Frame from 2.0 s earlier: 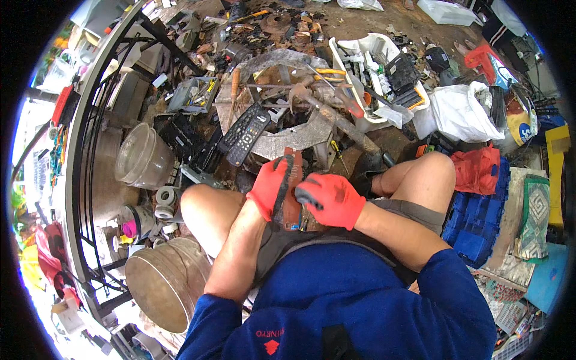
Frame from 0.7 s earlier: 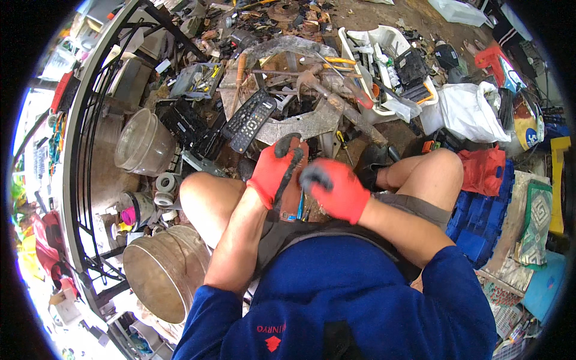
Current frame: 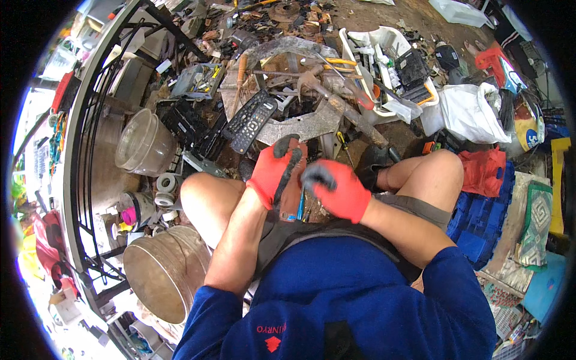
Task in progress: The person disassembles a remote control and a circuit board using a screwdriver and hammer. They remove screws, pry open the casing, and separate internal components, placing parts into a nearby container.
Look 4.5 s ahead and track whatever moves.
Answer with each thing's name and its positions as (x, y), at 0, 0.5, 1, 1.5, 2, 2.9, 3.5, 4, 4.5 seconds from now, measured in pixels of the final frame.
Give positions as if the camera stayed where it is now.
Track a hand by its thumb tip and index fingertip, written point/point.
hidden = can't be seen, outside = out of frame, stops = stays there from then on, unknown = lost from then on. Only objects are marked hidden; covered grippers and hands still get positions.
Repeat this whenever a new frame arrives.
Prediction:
reddish-brown circuit board: (292, 183) (292, 187) (296, 186) (295, 188) (296, 175) (294, 175) (299, 162) (301, 170) (306, 137)
left hand: (302, 152)/(301, 156) (305, 158)/(308, 156) (307, 156)/(307, 158) (304, 158)/(305, 153) (299, 147)/(300, 138) (294, 147)/(296, 139) (277, 165)/(293, 124) (304, 167)/(296, 139) (290, 154)/(283, 134)
right hand: (312, 188)/(307, 181) (313, 187)/(308, 180) (311, 181)/(308, 178) (312, 189)/(309, 177) (322, 180)/(317, 171) (314, 179)/(311, 174) (327, 155)/(317, 157) (311, 176)/(311, 161) (327, 147)/(321, 141)

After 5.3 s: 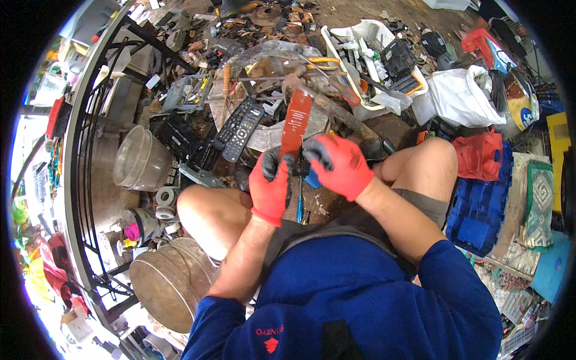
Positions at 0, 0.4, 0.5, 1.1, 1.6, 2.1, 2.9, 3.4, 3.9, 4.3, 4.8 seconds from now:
reddish-brown circuit board: (294, 129) (298, 134) (300, 138) (307, 138) (299, 140) (297, 144) (290, 142) (279, 134) (270, 130) (269, 122) (253, 135)
left hand: (288, 161)/(285, 152) (290, 163)/(289, 155) (294, 166)/(292, 156) (296, 168)/(292, 155) (294, 167)/(289, 154) (291, 171)/(288, 161) (286, 171)/(284, 166) (269, 168)/(268, 159) (278, 147)/(275, 137) (287, 129)/(280, 120) (248, 154)/(246, 145)
right hand: (319, 157)/(312, 144) (312, 160)/(310, 145) (318, 157)/(315, 140) (323, 152)/(324, 139) (323, 149)/(322, 130) (320, 166)/(316, 145) (323, 164)/(318, 148) (355, 141)/(346, 130) (514, 262)/(518, 254) (498, 337)/(496, 338) (502, 302)/(501, 306)

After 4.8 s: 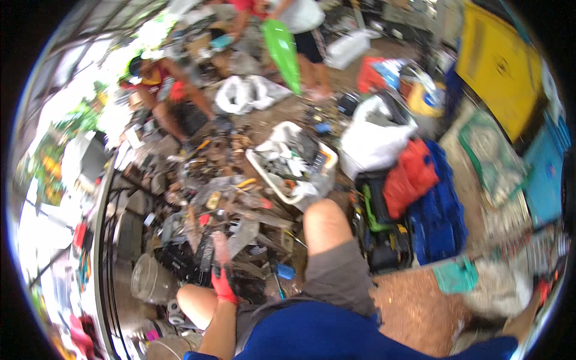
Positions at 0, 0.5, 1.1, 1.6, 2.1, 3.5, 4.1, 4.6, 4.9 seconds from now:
reddish-brown circuit board: (221, 252) (234, 242) (241, 252) (248, 254) (246, 255) (249, 253) (243, 252) stops
left hand: (221, 265)/(219, 260) (235, 262)/(234, 258) (243, 273)/(236, 263) (251, 272)/(247, 264) (241, 270)/(245, 257) (247, 271)/(243, 266) stops
right hand: (536, 259)/(538, 262) (546, 256)/(554, 246) (246, 239)/(246, 218) (252, 247)/(254, 238) (255, 249)/(260, 241) (259, 239)/(261, 232) (254, 245)/(254, 236) stops

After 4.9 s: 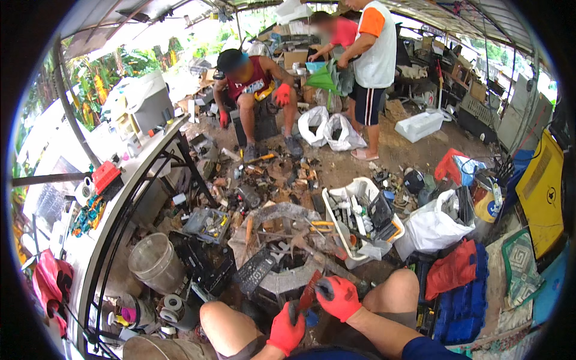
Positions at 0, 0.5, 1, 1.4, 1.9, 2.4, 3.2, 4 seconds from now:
reddish-brown circuit board: (309, 292) (307, 291) (306, 277) (335, 269) (316, 307) (134, 341) hidden hidden
left hand: (305, 314)/(299, 304) (297, 313)/(298, 305) (293, 305)/(292, 291) (325, 291)/(326, 282) (301, 320)/(303, 317) (136, 358)/(132, 354) (246, 312)/(246, 304) (277, 292)/(278, 294)
right hand: (320, 292)/(323, 283) (346, 271)/(338, 268) (471, 329)/(478, 323) unknown

